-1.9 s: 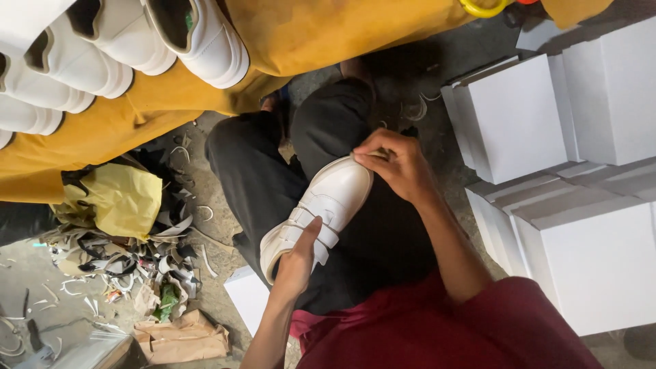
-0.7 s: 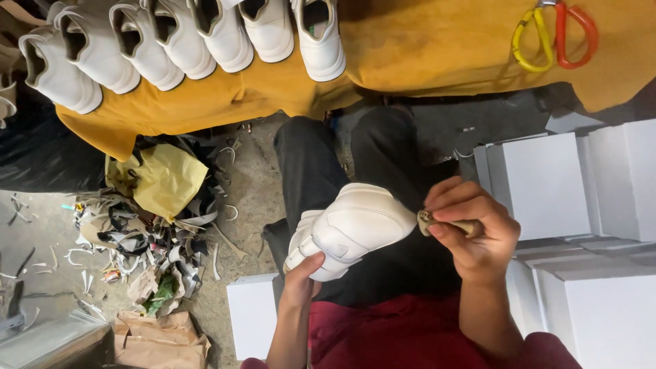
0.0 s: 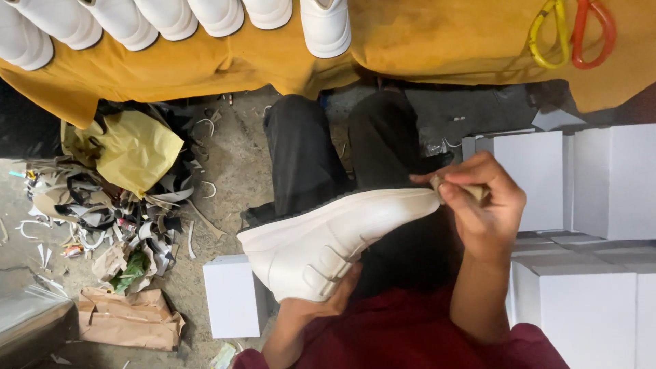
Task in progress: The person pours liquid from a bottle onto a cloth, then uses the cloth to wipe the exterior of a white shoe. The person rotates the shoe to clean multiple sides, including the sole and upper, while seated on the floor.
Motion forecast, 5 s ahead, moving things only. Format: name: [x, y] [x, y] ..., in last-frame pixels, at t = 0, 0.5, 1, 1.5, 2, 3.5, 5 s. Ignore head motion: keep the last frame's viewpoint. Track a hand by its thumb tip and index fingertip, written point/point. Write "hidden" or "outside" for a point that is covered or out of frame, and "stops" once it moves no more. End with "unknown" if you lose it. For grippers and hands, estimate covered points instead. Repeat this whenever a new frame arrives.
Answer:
white velcro-strap shoe: [328, 238] [341, 206] [345, 200] [347, 203] [340, 201] [328, 232] [328, 218]
small folded beige cloth: [459, 189] [447, 163] [438, 143] [383, 215] [400, 230] [399, 216] [373, 203]
left hand: [346, 263]/[359, 246] [378, 210]/[386, 196] [373, 211]/[379, 194] [376, 213]/[381, 193] [365, 217]/[372, 197] [359, 255]/[367, 230] [361, 236]/[362, 223]
right hand: [444, 186]/[451, 184] [369, 192]/[374, 196] [422, 128]/[424, 132] [363, 205]/[362, 209] [386, 227]/[383, 231] [389, 215]/[391, 210] [354, 196]/[364, 197]

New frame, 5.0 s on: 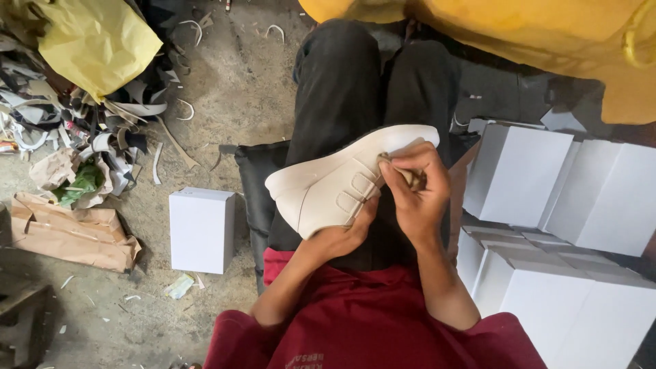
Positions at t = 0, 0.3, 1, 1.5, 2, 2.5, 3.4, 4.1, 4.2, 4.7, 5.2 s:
white velcro-strap shoe: [342, 178] [342, 176] [341, 175] [342, 180] [343, 180] [343, 180] [373, 215] [354, 174] [354, 172] stops
small folded beige cloth: [405, 174] [394, 181] [394, 178] [396, 180] [405, 189] [395, 184] [471, 268] [413, 178] [413, 177] [413, 179] [413, 168]
left hand: [378, 207]/[378, 192] [364, 203]/[364, 186] [366, 198]/[367, 174] [368, 212]/[370, 190] [370, 209]/[372, 185] [369, 207]/[374, 186] [396, 263]/[407, 231] [381, 196]/[380, 181] [372, 186]/[373, 170] [376, 198]/[375, 179] [369, 188]/[373, 167]
right hand: [384, 161]/[395, 165] [371, 168]/[379, 172] [369, 166]/[377, 169] [371, 164]/[379, 169] [382, 176]/[389, 183] [374, 170]/[380, 173] [460, 264]/[483, 268] [389, 162]/[399, 166] [391, 160]/[399, 163] [391, 164]/[396, 166] [391, 149]/[395, 152]

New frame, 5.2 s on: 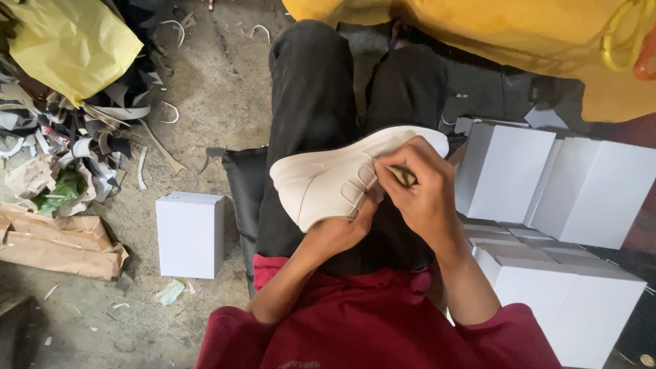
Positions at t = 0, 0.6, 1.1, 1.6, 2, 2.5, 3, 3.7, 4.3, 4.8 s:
small folded beige cloth: [401, 175] [403, 180] [422, 185] [406, 188] [401, 182] [401, 181] [407, 175] [402, 182] [394, 181] [411, 179]
left hand: [358, 193]/[362, 173] [353, 191]/[356, 172] [354, 199]/[356, 181] [367, 199]/[369, 181] [375, 200]/[377, 184] [380, 198]/[384, 184] [385, 194]/[392, 185] [384, 189]/[375, 170] [383, 195]/[378, 174] [379, 201]/[373, 182]
right hand: [379, 157]/[383, 160] [378, 167]/[383, 170] [395, 171]/[402, 173] [381, 173]/[389, 179] [379, 167]/[385, 175] [381, 168]/[388, 174] [383, 163]/[388, 166] [379, 167]/[382, 169] [380, 174]/[388, 182] [388, 184]/[402, 182]

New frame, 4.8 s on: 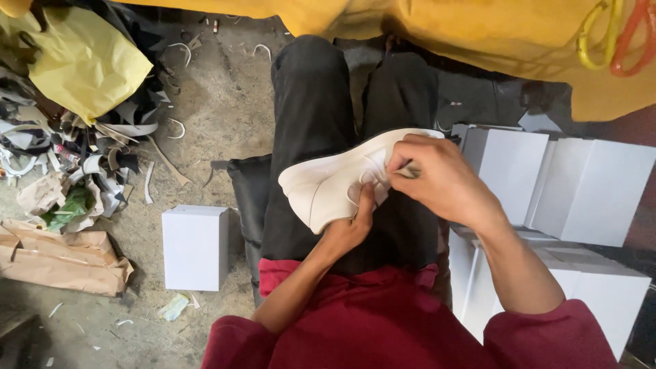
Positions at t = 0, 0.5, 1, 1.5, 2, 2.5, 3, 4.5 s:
white velcro-strap shoe: [348, 176] [348, 171] [347, 167] [344, 170] [344, 168] [355, 202] [354, 228] [324, 153]
small folded beige cloth: [407, 170] [397, 170] [393, 166] [414, 157] [391, 169] [460, 217] [452, 248] [392, 143]
left hand: [378, 196]/[372, 180] [376, 180]/[378, 167] [375, 175]/[370, 161] [368, 174]/[369, 158] [368, 171]/[372, 158] [382, 232]/[379, 205] [386, 265]/[390, 243] [345, 163]/[353, 145]
right hand: [385, 176]/[399, 173] [375, 169]/[386, 170] [373, 156]/[380, 163] [391, 148]/[400, 152] [377, 155]/[381, 161] [421, 206]/[445, 206] [423, 238]/[444, 241] [366, 135]/[374, 138]

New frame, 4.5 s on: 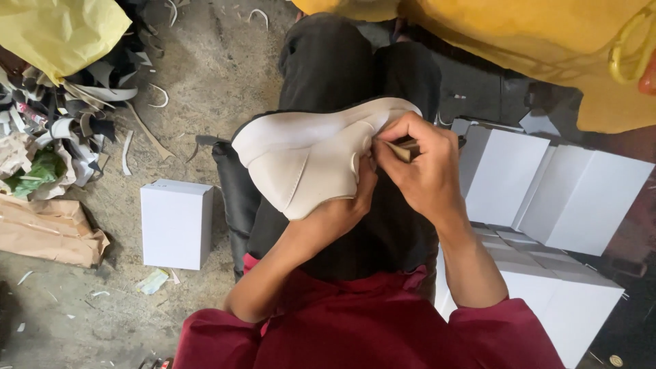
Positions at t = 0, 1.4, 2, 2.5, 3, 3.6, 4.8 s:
white velcro-strap shoe: [323, 152] [323, 141] [325, 147] [337, 175] [353, 211] [341, 195] [353, 164]
small folded beige cloth: [401, 151] [420, 137] [402, 145] [479, 212] [475, 285] [422, 221] [421, 181]
left hand: [345, 164]/[356, 147] [345, 164]/[349, 143] [356, 170]/[358, 149] [367, 196]/[360, 221] [363, 251]/[374, 238] [368, 223]/[374, 207] [357, 168]/[359, 161]
right hand: [372, 138]/[381, 143] [396, 122]/[405, 125] [377, 132]/[386, 137] [474, 200]/[481, 198] [454, 277]/[472, 265] [395, 194]/[399, 195] [412, 174]/[418, 167]

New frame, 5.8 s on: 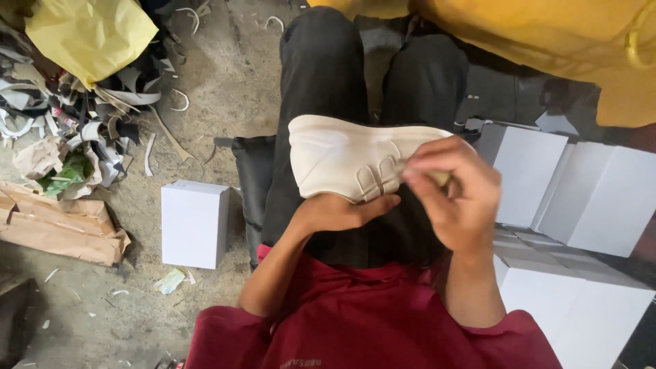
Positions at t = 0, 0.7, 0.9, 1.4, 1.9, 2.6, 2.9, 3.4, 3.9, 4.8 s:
white velcro-strap shoe: [361, 157] [379, 147] [376, 154] [391, 151] [345, 153] [374, 188] [386, 174] [387, 188] [393, 195] [400, 203]
small folded beige cloth: [430, 175] [407, 171] [421, 174] [378, 181] [408, 137] [430, 190] [416, 182] [399, 172] [428, 177] [420, 184]
left hand: [410, 201]/[410, 183] [394, 198]/[403, 176] [388, 186]/[408, 177] [399, 199]/[404, 169] [388, 209]/[364, 176] [354, 204]/[374, 183] [347, 153]/[358, 190] [365, 159]/[369, 190] [369, 179]/[369, 196] [388, 199]/[388, 211]
right hand: [401, 167]/[408, 166] [390, 155]/[392, 158] [402, 164]/[408, 163] [356, 196]/[353, 201] [400, 127]/[401, 127] [401, 186]/[409, 177] [364, 191]/[352, 191] [390, 153]/[384, 156] [414, 169]/[416, 165] [408, 167]/[405, 166]

